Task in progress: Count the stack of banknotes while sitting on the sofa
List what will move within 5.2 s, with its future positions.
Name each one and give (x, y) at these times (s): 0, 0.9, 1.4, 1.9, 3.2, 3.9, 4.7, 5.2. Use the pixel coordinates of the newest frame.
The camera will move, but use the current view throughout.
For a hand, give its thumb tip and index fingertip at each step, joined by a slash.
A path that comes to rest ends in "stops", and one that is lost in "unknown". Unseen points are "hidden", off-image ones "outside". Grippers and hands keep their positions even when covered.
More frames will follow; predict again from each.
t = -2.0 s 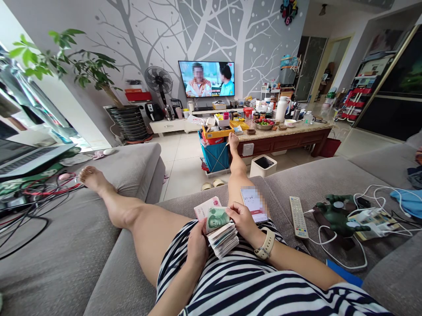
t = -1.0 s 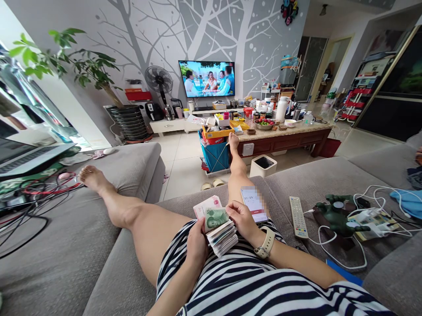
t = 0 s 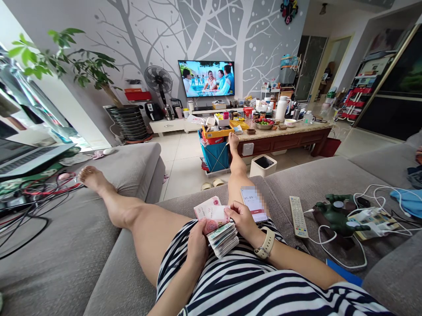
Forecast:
right hand: (227, 209)/(231, 216) (233, 209)/(231, 217) (263, 209)/(266, 198) (250, 208)/(254, 188) (226, 209)/(227, 217) (228, 210)/(233, 215) (230, 209)/(233, 218) (230, 208)/(230, 218)

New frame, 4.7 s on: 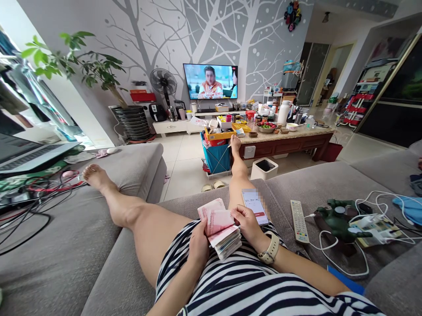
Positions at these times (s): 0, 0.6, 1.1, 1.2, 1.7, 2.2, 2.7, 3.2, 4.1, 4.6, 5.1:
left hand: (207, 218)/(213, 220) (209, 219)/(215, 222) (215, 221)/(218, 219) (215, 220)/(218, 219) (206, 220)/(212, 220) (207, 220)/(213, 221) (210, 219)/(215, 221) (216, 220)/(218, 217) (209, 218)/(215, 220) (209, 216)/(215, 221) (215, 219)/(217, 218)

